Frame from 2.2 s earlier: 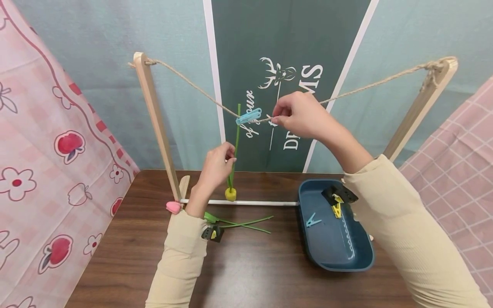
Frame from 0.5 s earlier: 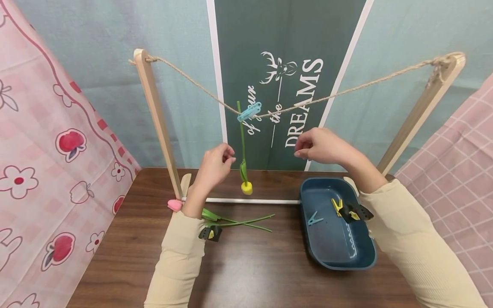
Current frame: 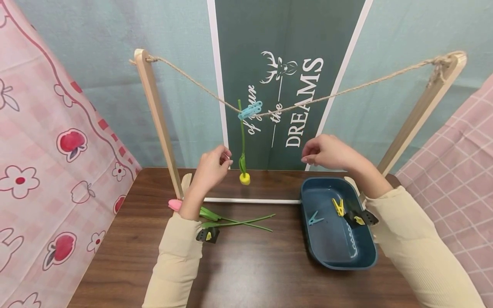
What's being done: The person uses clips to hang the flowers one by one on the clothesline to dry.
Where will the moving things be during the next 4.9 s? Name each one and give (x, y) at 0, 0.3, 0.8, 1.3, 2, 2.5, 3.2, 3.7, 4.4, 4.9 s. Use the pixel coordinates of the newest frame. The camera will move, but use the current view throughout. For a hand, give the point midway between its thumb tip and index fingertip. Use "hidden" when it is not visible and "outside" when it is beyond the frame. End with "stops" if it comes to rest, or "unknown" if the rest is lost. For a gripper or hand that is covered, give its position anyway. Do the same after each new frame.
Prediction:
left hand: (235, 159) (234, 161) (232, 166) (231, 171) (229, 175) (227, 181) (224, 192) (224, 195) (225, 199) (225, 200)
right hand: (310, 161) (315, 165) (324, 170) (329, 179) (331, 188) (330, 198) (330, 213) (329, 218) stops

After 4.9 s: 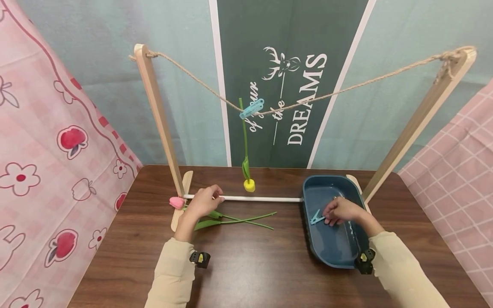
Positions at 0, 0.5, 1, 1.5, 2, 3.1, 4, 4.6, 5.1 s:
light blue clothespin: (317, 218) (318, 218) (320, 217) (321, 208) (319, 201) (300, 199) (283, 201) (273, 202) (270, 202)
left hand: (227, 198) (226, 199) (226, 200) (228, 200) (233, 200) (242, 202) (255, 205) (265, 209) (269, 211)
right hand: (332, 219) (335, 217) (337, 215) (338, 208) (337, 200) (317, 198) (299, 199) (289, 201) (286, 202)

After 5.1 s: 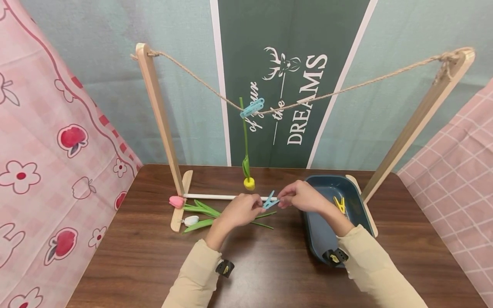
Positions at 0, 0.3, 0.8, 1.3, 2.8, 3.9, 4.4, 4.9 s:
left hand: (269, 211) (268, 210) (267, 207) (266, 204) (265, 204) (268, 203) (266, 200) (254, 202)

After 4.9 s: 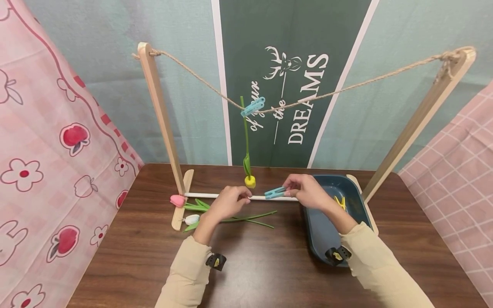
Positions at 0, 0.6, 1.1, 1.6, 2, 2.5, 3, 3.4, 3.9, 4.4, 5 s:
light blue clothespin: (275, 193) (278, 195) (282, 195) (283, 196) (285, 197) (286, 197) (287, 197) (288, 198) (290, 199) stops
white tulip with green stem: (232, 221) (232, 221) (232, 221) (232, 220) (232, 220) (232, 220) (232, 218) (231, 214) (229, 210) (232, 205) (237, 199)
left hand: (255, 201) (242, 212) (238, 217) (236, 220) (235, 221) (234, 220) (234, 218) (235, 215) (234, 211) (239, 204) (244, 198)
right hand: (290, 193) (294, 195) (298, 195) (299, 196) (301, 196) (302, 197) (303, 197) (305, 197) (307, 199) stops

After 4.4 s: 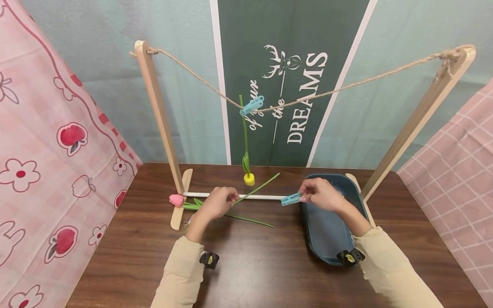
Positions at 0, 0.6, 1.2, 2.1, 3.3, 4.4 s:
white tulip with green stem: (232, 204) (236, 199) (243, 190) (251, 173) (263, 156) (265, 151)
left hand: (238, 204) (243, 198) (249, 189) (255, 175) (267, 159) (269, 154)

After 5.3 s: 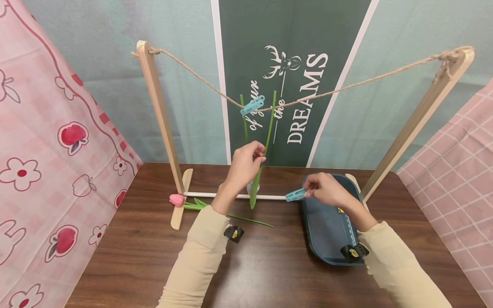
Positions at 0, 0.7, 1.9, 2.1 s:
light blue clothespin: (296, 195) (294, 189) (294, 174) (294, 172)
right hand: (312, 194) (310, 188) (311, 173) (312, 170)

